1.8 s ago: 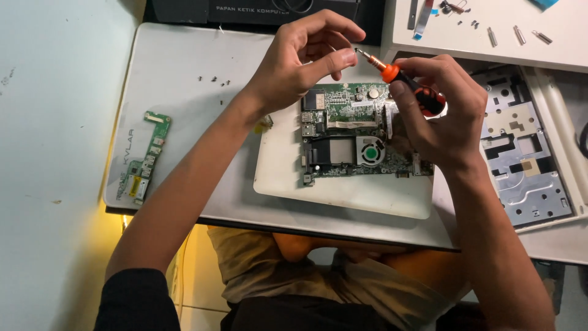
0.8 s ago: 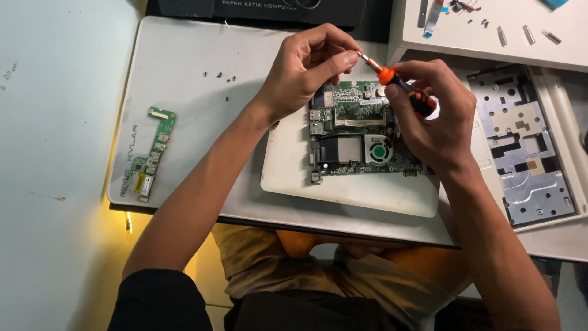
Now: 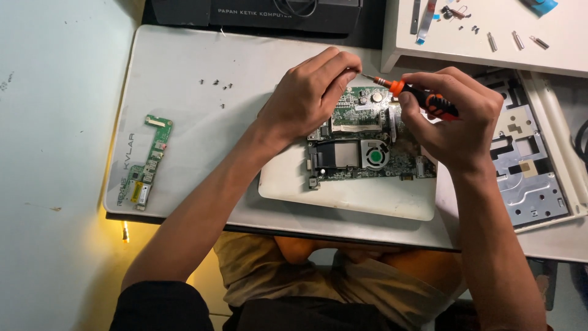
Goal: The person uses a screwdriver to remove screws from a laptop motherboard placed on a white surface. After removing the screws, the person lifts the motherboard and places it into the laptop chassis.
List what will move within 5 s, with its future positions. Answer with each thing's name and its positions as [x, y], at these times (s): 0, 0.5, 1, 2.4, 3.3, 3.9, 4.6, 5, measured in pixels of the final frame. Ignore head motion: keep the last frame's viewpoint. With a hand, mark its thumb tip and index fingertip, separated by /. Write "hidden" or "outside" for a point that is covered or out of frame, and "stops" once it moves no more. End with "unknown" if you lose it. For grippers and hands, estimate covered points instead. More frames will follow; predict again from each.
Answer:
orange and black screwdriver: [418, 97] [413, 100] [410, 102] [416, 115] [367, 124] [355, 112] [357, 113] [361, 111]
metal screwdriver bit: [367, 77] [366, 79] [363, 83] [355, 125] [322, 137] [320, 140] stops
left hand: [353, 74]/[357, 72] [351, 79]/[353, 79] [349, 84]/[355, 82] [340, 92]/[338, 77] [343, 101]/[337, 89] stops
right hand: [403, 88]/[404, 81] [397, 92]/[398, 85] [392, 95]/[392, 90] [389, 120]/[396, 109] [344, 129]/[357, 130] [341, 126]/[352, 114] [327, 117]/[405, 114] [333, 127]/[389, 110]

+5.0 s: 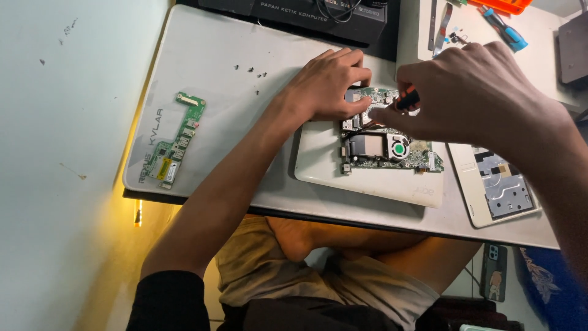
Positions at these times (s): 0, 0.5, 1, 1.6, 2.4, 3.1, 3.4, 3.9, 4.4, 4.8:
orange and black screwdriver: [397, 105] [389, 108] [389, 101] [396, 99] [398, 95] [398, 96] [393, 101] [385, 102] [387, 105] [385, 110]
left hand: [368, 100]/[360, 90] [370, 101]/[359, 89] [373, 94]/[365, 82] [390, 124]/[393, 98] [382, 119]/[393, 103] [384, 123]/[387, 115] [375, 122]/[387, 117] [366, 128]/[378, 113] [377, 138]/[372, 116] [354, 82]/[376, 86]
right hand: [373, 117]/[419, 106] [394, 108]/[410, 94] [370, 80]/[432, 88] [370, 89]/[419, 92] [370, 101]/[423, 86] [386, 105]/[402, 90] [364, 124]/[402, 90] [373, 115]/[408, 100] [373, 92]/[426, 95] [375, 96]/[428, 107]

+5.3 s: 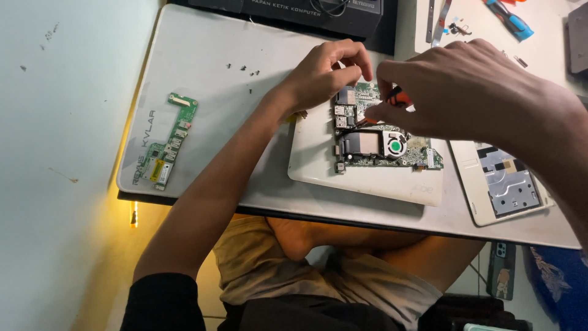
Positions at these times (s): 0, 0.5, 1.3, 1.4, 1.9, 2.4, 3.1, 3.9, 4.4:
orange and black screwdriver: [390, 103] [375, 103] [381, 104] [378, 104] [378, 101] [392, 100] [446, 79] [439, 89] [426, 98]
metal screwdriver bit: [347, 131] [346, 128] [343, 127] [343, 127] [343, 124] [349, 123] [408, 70] [413, 79] [406, 69]
left hand: [357, 75]/[366, 83] [366, 91]/[363, 84] [366, 89]/[365, 85] [367, 88]/[364, 84] [369, 92]/[361, 84] [367, 83]/[366, 81] [395, 93]/[395, 83] [401, 97]/[404, 87] [395, 81]/[392, 77]
right hand: [371, 118]/[402, 97] [365, 114]/[397, 113] [371, 106]/[413, 112] [365, 111]/[413, 112] [363, 117]/[391, 111] [375, 115]/[383, 105] [433, 90]/[433, 74] [423, 104]/[430, 83] [415, 107]/[415, 88]

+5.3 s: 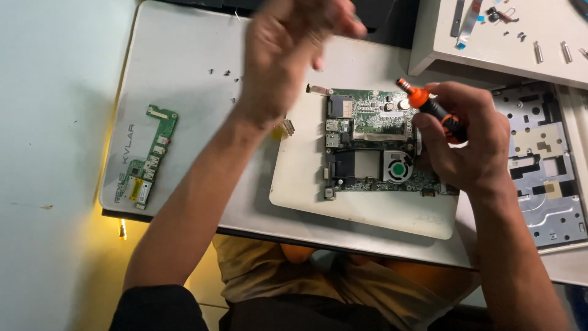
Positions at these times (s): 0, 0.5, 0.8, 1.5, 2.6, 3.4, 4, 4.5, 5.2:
orange and black screwdriver: [435, 110] [436, 123] [560, 75] outside [435, 119] [417, 117] [420, 118] [424, 124] [446, 110]
metal screwdriver bit: [584, 54] [584, 54] [579, 54] [567, 54] [393, 101] [389, 95] [392, 99] [397, 108] [388, 87]
left hand: [335, 16]/[342, 9] [403, 110]/[411, 101] [390, 99]/[395, 90] [392, 93]/[395, 105] [395, 99]/[401, 95] [394, 96]/[397, 91] [397, 103]/[402, 94] [406, 117]/[412, 101] [388, 89]/[382, 90]
right hand: [420, 116]/[438, 92] [402, 113]/[401, 108] [530, 65]/[533, 63] [578, 59]/[577, 63] [397, 118]/[421, 77] [403, 113]/[396, 98] [401, 115]/[402, 97] [398, 119]/[403, 105] [426, 114]/[434, 94]

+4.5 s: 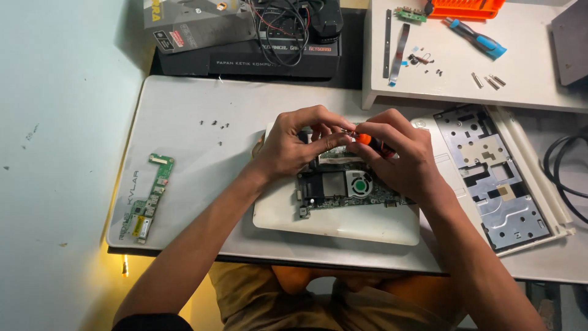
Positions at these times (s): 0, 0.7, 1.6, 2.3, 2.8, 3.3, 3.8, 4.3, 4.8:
orange and black screwdriver: [374, 143] [388, 130] [386, 184] [375, 189] [370, 193] [343, 194] [355, 192] [346, 190] [352, 186]
metal screwdriver bit: [350, 133] [337, 127] [328, 203] [311, 208] [308, 212] [308, 211] [308, 211] hidden hidden
left hand: [355, 139]/[355, 125] [334, 118]/[332, 120] [331, 206]/[341, 174] [330, 204]/[338, 173] stops
right hand: [354, 142]/[353, 130] [373, 135]/[376, 119] [368, 195]/[372, 183] [363, 190]/[365, 189] [363, 195]/[359, 194] [341, 192]/[359, 196] [347, 196]/[364, 191] [343, 189]/[365, 187] [339, 201]/[348, 184]

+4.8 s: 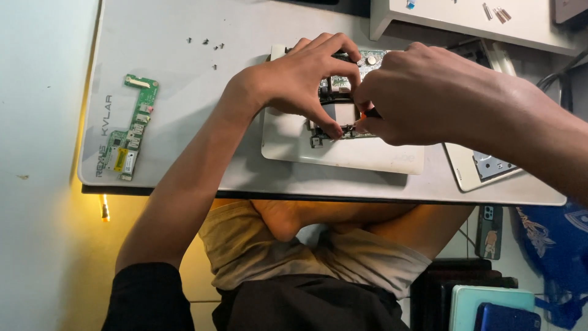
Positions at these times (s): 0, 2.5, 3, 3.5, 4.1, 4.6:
orange and black screwdriver: [370, 114] hidden [451, 109] [453, 123] [441, 135] [475, 142]
green laptop motherboard with fan: [351, 95] [351, 95] [366, 93] [379, 97] [360, 101] [394, 115]
metal screwdriver bit: hidden hidden [440, 88] [462, 102] [454, 114] [496, 122]
left hand: [340, 141]/[347, 103] [333, 34]/[310, 49] [339, 34]/[317, 50] [362, 16]/[344, 45] [344, 10]/[335, 39] [358, 46]/[352, 64]
right hand: [358, 129]/[364, 114] outside [409, 105]/[432, 63] [410, 110]/[414, 121] [400, 117]/[397, 131] [441, 123]/[438, 135]

